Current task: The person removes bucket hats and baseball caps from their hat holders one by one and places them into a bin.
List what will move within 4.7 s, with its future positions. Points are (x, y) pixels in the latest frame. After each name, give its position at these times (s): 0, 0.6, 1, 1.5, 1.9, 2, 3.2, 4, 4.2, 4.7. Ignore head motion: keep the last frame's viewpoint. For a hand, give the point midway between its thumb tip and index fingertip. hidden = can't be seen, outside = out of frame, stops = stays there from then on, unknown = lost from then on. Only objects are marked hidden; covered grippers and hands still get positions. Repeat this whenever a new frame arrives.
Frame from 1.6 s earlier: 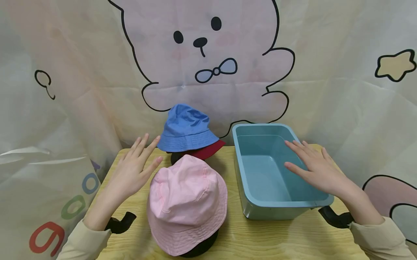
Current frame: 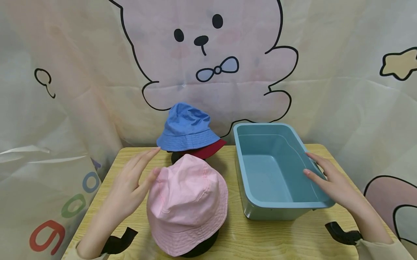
left hand: (161, 159) (163, 167) (173, 176) (179, 181) (180, 184) (181, 185) (184, 191) (186, 189) (185, 188) (184, 185)
right hand: (311, 161) (316, 165) (318, 167) (321, 169) (324, 172) (325, 172) (332, 182) stops

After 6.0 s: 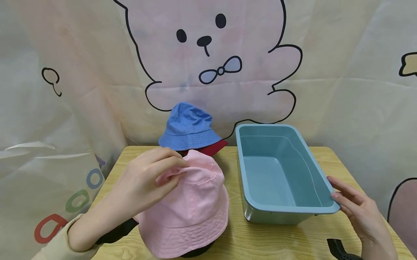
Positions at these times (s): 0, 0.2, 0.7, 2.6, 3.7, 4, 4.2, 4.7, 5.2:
pink bucket hat: (184, 204) (185, 203) (190, 202) hidden (287, 164) (292, 157) (295, 155) (293, 155) (292, 161)

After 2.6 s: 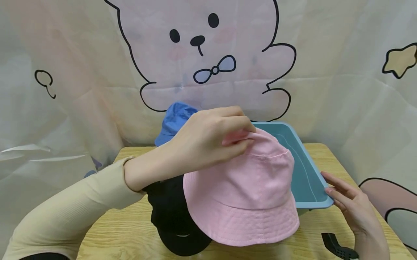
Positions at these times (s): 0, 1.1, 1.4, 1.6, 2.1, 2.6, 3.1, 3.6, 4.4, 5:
pink bucket hat: hidden (278, 161) (284, 154) (287, 152) (286, 152) (285, 158) (286, 163) (287, 163) (276, 163) (272, 170)

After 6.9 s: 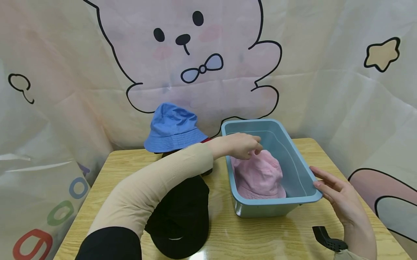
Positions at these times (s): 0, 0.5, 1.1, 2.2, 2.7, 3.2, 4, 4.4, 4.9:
left hand: (257, 156) (257, 157) (257, 151) (251, 161) (240, 172) (228, 182) (207, 194) (201, 195) (188, 193)

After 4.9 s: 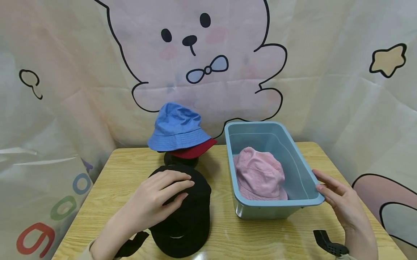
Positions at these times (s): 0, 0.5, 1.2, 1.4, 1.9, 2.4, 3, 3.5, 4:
black baseball cap: (184, 213) (184, 213) (184, 213) (184, 213) (184, 213) (177, 210) (176, 213) (175, 214) (175, 211)
left hand: (192, 191) (184, 191) (176, 203) (175, 208) (172, 210) (171, 210) (171, 210) (173, 204) (176, 195)

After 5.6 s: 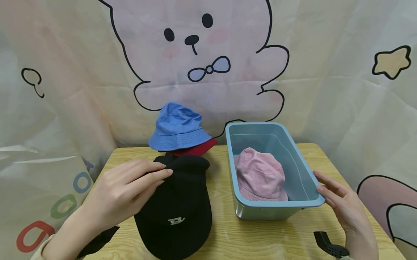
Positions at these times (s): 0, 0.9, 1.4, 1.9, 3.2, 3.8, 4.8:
black baseball cap: (176, 205) (173, 205) (182, 204) (198, 199) (239, 186) (263, 176) (281, 161)
left hand: (169, 180) (168, 178) (183, 172) (206, 163) (265, 143) (291, 132) (314, 115)

